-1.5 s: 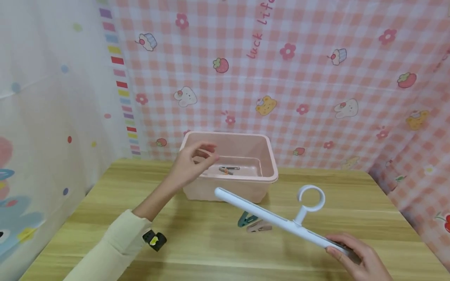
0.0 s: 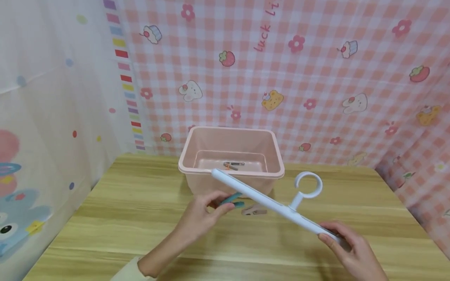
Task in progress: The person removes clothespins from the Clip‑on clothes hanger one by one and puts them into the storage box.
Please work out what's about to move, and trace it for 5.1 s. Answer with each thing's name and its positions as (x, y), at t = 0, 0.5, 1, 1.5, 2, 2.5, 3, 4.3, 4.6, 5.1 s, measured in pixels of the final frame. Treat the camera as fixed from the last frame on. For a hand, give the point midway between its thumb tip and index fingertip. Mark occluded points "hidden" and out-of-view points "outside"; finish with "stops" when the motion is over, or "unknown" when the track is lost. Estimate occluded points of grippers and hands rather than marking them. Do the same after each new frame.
white clip-on clothes hanger: (285, 211) (286, 214) (286, 217) (285, 216) (285, 215) (292, 212) (295, 210) (290, 220) (289, 222) (290, 225)
teal clothespin: (231, 201) (228, 202) (229, 210) (227, 204) (226, 200) (225, 197) (230, 200) (237, 147) (238, 144) (231, 145)
pale pink clothespin: (254, 211) (254, 213) (254, 216) (253, 216) (252, 215) (261, 206) (264, 204) (260, 216) (259, 221) (259, 224)
left hand: (233, 201) (231, 201) (230, 205) (228, 199) (229, 197) (226, 195) (228, 196) (237, 150) (237, 146) (231, 148)
right hand: (312, 226) (313, 228) (313, 229) (312, 229) (311, 228) (317, 228) (320, 228) (317, 233) (318, 236) (320, 237)

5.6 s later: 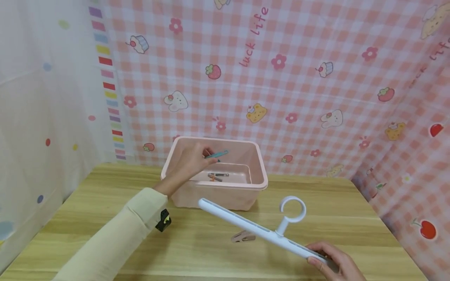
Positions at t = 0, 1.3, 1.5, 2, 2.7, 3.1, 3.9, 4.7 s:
white clip-on clothes hanger: (273, 237) (271, 232) (271, 227) (269, 219) (267, 214) (263, 215) (262, 217) (262, 221)
pale pink clothespin: (243, 237) (242, 231) (241, 227) (238, 217) (243, 221) (240, 223) (227, 219) (229, 223)
left hand: (216, 158) (207, 189) (212, 202) (227, 215) (236, 218) (236, 218) (230, 216) (230, 221)
right hand: (301, 246) (298, 243) (299, 240) (296, 238) (293, 234) (290, 234) stops

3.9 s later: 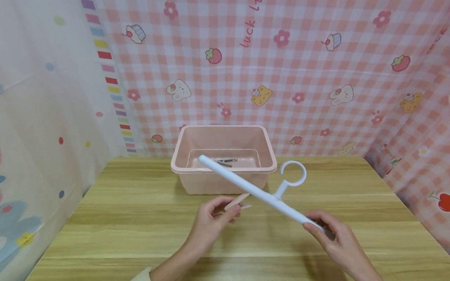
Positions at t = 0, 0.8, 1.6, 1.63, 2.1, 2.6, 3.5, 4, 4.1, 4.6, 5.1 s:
white clip-on clothes hanger: (271, 201) (272, 205) (271, 206) (271, 206) (271, 206) (273, 207) (276, 202) (277, 202) (278, 202) (281, 204) (282, 207)
pale pink clothespin: (236, 205) (239, 209) (232, 202) (232, 202) (235, 206) (235, 206) (238, 208) (234, 203) (233, 200) (226, 180) (225, 156)
left hand: (239, 202) (239, 206) (231, 199) (231, 200) (234, 200) (234, 201) (238, 206) (233, 201) (233, 198) (225, 179) (225, 160)
right hand: (299, 217) (300, 219) (298, 221) (298, 221) (298, 221) (300, 221) (301, 219) (303, 218) (304, 218) (307, 220) (307, 221)

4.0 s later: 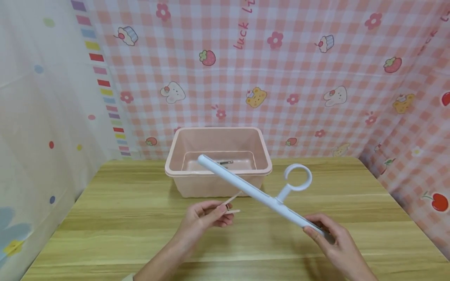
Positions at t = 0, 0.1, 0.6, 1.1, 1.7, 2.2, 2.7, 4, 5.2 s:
white clip-on clothes hanger: (273, 204) (273, 204) (277, 206) (277, 209) (278, 212) (277, 214) (277, 215) (277, 215) (256, 225)
pale pink clothespin: (229, 205) (228, 203) (221, 183) (219, 158) (219, 147) (218, 145) (218, 146) hidden hidden
left hand: (228, 204) (227, 201) (220, 181) (219, 162) (220, 151) (219, 149) (220, 148) (216, 144) (170, 158)
right hand: (298, 220) (299, 220) (303, 222) (302, 223) (304, 226) (303, 227) (303, 228) (302, 228) (285, 230)

